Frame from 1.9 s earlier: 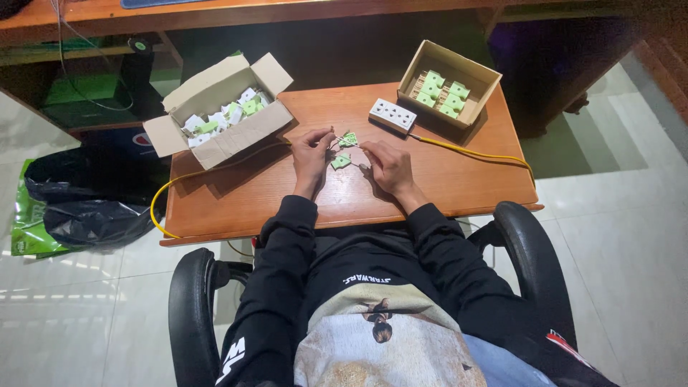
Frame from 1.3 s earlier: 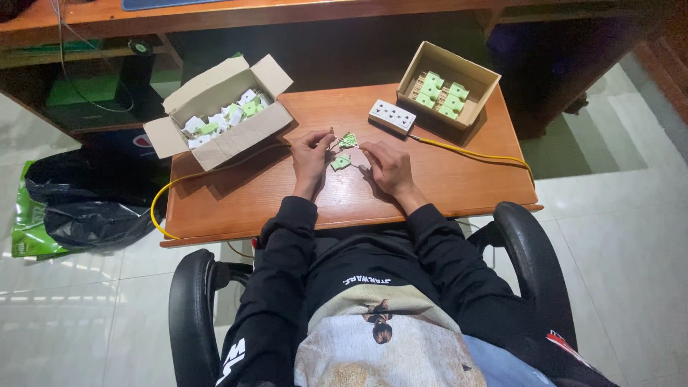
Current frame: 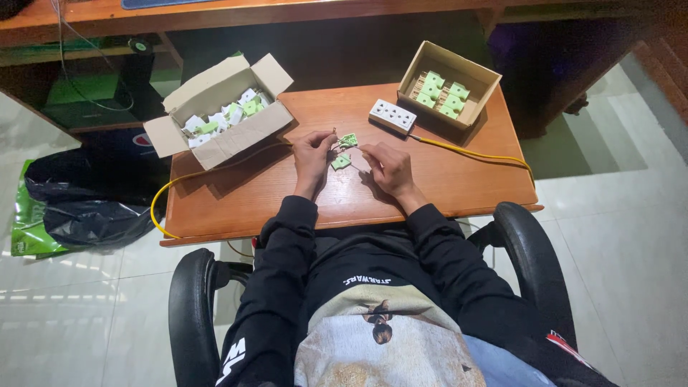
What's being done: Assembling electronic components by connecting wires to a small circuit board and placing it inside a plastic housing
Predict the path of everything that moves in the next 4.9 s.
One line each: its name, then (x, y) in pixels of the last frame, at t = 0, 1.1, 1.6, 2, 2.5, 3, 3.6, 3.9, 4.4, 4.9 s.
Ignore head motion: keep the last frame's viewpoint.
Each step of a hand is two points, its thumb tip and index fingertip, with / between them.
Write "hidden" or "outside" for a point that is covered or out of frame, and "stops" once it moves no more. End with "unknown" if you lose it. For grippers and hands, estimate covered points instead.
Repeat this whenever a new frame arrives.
left hand: (340, 137)/(337, 132) (337, 135)/(333, 129) (335, 138)/(332, 128) (337, 136)/(332, 128) (337, 137)/(333, 128) (337, 138)/(333, 129) (339, 139)/(333, 127) (343, 150)/(335, 123) (335, 138)/(332, 121) (335, 135)/(333, 127)
right hand: (362, 153)/(359, 150) (362, 153)/(362, 139) (365, 153)/(363, 138) (366, 153)/(366, 132) (365, 154)/(368, 130) (365, 153)/(368, 131) (363, 151)/(367, 130) (367, 147)/(370, 126) (365, 148)/(367, 130) (363, 151)/(363, 134)

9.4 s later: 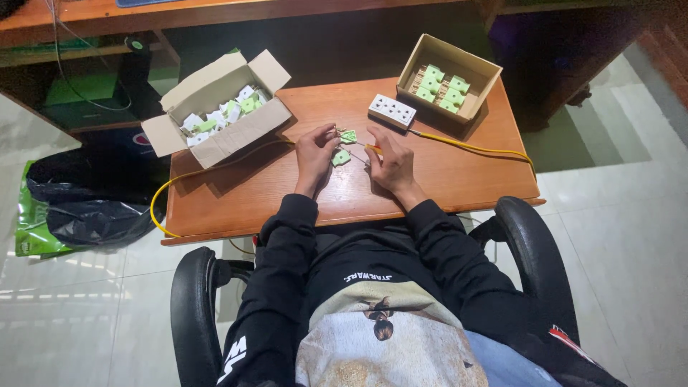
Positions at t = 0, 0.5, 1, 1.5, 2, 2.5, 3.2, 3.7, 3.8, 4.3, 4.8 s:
left hand: (339, 140)/(335, 120) (339, 139)/(333, 118) (339, 119)/(340, 113) (346, 135)/(349, 127) (342, 136)/(347, 134) (339, 133)/(335, 126) (342, 137)/(339, 131) stops
right hand: (362, 147)/(364, 125) (367, 141)/(369, 121) (371, 139)/(375, 119) (373, 139)/(378, 119) (372, 139)/(377, 118) (366, 142)/(367, 138) stops

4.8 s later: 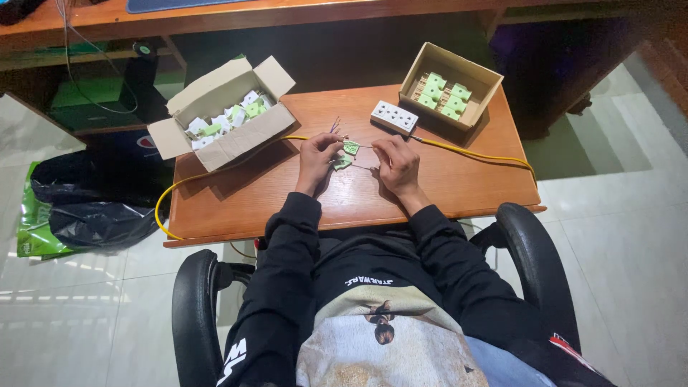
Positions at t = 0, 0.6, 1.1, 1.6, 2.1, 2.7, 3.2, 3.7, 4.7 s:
right hand: (373, 146)/(371, 145) (373, 149)/(376, 135) (375, 147)/(382, 135) (371, 148)/(380, 144) stops

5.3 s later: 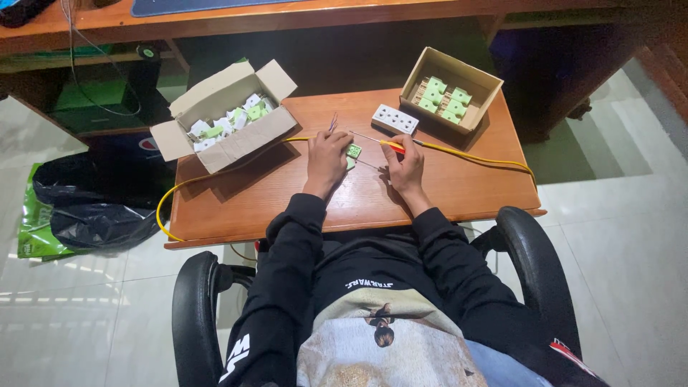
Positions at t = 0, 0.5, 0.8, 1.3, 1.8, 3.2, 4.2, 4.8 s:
left hand: (345, 147)/(354, 139) (344, 147)/(349, 145) (340, 149)/(346, 142) stops

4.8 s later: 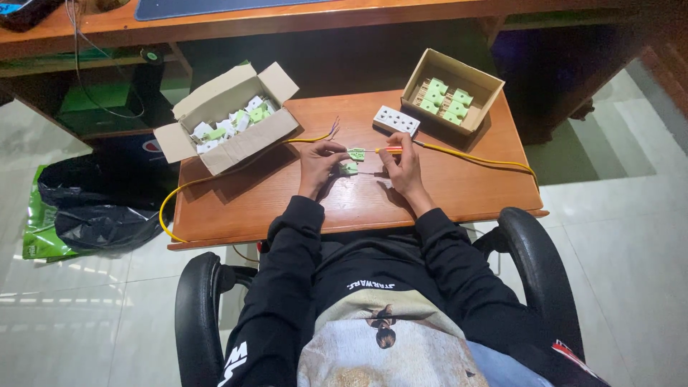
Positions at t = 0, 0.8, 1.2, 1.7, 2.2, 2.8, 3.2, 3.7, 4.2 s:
left hand: (354, 155)/(345, 145) (353, 154)/(345, 144) (355, 155)/(346, 144) (354, 154)/(346, 143) (353, 154)/(346, 144) (354, 155)/(346, 145) (352, 153)/(344, 143) (354, 154)/(346, 143) (342, 144)/(335, 136)

